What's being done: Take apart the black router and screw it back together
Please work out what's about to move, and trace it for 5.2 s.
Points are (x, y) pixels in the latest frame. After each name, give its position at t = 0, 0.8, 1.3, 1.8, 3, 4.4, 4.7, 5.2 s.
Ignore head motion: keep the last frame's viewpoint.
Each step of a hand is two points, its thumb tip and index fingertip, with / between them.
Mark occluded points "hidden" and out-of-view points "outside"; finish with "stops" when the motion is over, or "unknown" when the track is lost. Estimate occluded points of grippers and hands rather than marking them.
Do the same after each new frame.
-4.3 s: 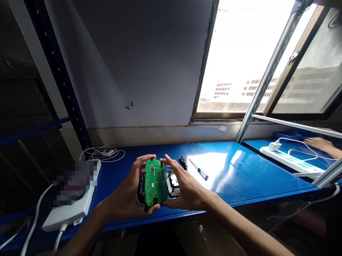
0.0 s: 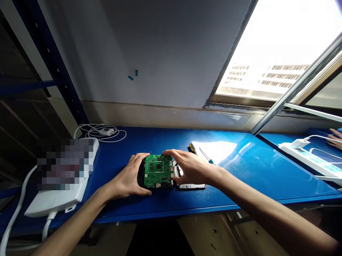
black router cover with label: (188, 178) (188, 178) (188, 178) (188, 174) (196, 178) (203, 190) (195, 190) (186, 184)
black router housing: (156, 176) (156, 176) (156, 176) (157, 176) hidden hidden (169, 179) (169, 179)
left hand: (151, 192)/(151, 155) (150, 195)/(152, 157) (150, 193)/(153, 166) (148, 192)/(152, 167) (167, 189)/(175, 141) (173, 191)/(195, 150) (183, 212)/(172, 140) (170, 218)/(162, 145)
right hand: (174, 177)/(163, 154) (174, 178)/(164, 157) (173, 181)/(165, 164) (197, 193)/(186, 155) (183, 191)/(190, 139) (186, 203)/(192, 147) (181, 218)/(191, 142) (180, 206)/(195, 141)

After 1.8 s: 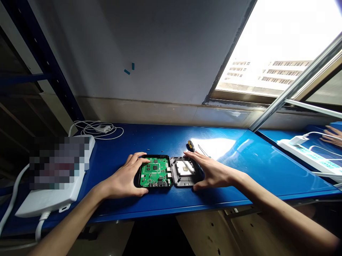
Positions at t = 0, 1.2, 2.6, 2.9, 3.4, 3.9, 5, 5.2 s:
black router cover with label: (186, 171) (194, 181) (201, 193) (192, 195) (183, 187) (175, 176) (159, 168) (159, 168)
black router housing: (155, 174) hidden hidden (166, 179) (166, 179) hidden (156, 181) (156, 181)
left hand: (145, 190)/(150, 164) (164, 188)/(172, 138) (171, 190)/(194, 148) (180, 212)/(169, 137) (167, 218)/(158, 143) (152, 193)/(154, 149) (149, 185)/(147, 153) (150, 182)/(147, 154)
right hand: (195, 190)/(184, 153) (181, 190)/(189, 136) (184, 202)/(191, 145) (178, 217)/(189, 140) (178, 205)/(194, 138) (177, 198)/(185, 139) (167, 194)/(163, 145) (167, 195)/(161, 148)

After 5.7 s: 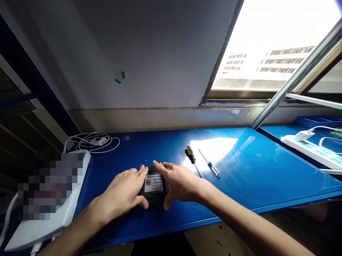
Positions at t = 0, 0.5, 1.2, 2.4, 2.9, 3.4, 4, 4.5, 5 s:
black router cover with label: (153, 185) (154, 184) (156, 189) (157, 187) (159, 188) (156, 189) (150, 191) (149, 185) (148, 184)
black router housing: (153, 198) (154, 197) (156, 201) (157, 200) (159, 198) (157, 202) (151, 205) (150, 199) (149, 198)
black and yellow screwdriver: (191, 156) (191, 151) (174, 143) (177, 146) (170, 142) (164, 145) (168, 146) (176, 151) (172, 155)
small screw: hidden (161, 162) (160, 161) (166, 169) hidden hidden hidden hidden hidden
small screw: (146, 160) (146, 160) (146, 160) (146, 160) (146, 160) (148, 161) (149, 162) (160, 180) (162, 187)
left hand: (143, 200)/(150, 172) (151, 210)/(151, 172) (147, 207)/(153, 176) (159, 208)/(160, 171) (165, 204)/(165, 173) (159, 210)/(161, 175) (149, 210)/(155, 181) (154, 204)/(151, 179) (155, 205)/(150, 178)
right hand: (165, 215)/(152, 162) (184, 149)/(186, 144) (179, 139)/(181, 133) (183, 139)/(183, 134) (178, 142)/(181, 138) (172, 144)/(175, 140) (173, 145)/(176, 141) (181, 143)/(179, 139) (176, 146)/(174, 142)

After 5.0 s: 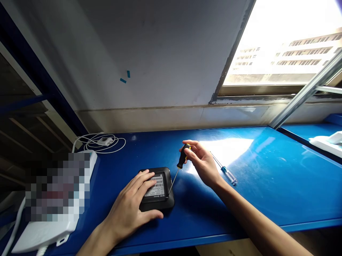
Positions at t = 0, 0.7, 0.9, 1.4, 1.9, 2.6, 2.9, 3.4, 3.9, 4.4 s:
black router cover with label: (155, 188) (155, 188) (155, 188) (155, 188) (155, 188) (170, 186) stops
black router housing: (156, 204) (157, 200) (156, 200) (157, 200) (157, 200) (172, 196) (171, 198) stops
black and yellow screwdriver: (182, 159) (181, 161) (179, 162) (185, 154) (189, 162) (190, 173) (186, 168) stops
left hand: (162, 213)/(156, 183) (160, 207)/(167, 197) (162, 207)/(170, 200) (161, 208)/(170, 200) (161, 209)/(168, 200) (181, 212)/(184, 204) (182, 220)/(184, 206) (181, 235)/(181, 217) (182, 235)/(182, 220) (180, 228)/(183, 220)
right hand: (185, 149)/(183, 144) (182, 151)/(181, 146) (182, 151)/(181, 145) (189, 143)/(188, 138) (183, 148)/(182, 146) (180, 154)/(183, 151) (186, 154)/(189, 150) (185, 172)/(186, 163) (188, 173)/(184, 170) (191, 172)/(187, 168)

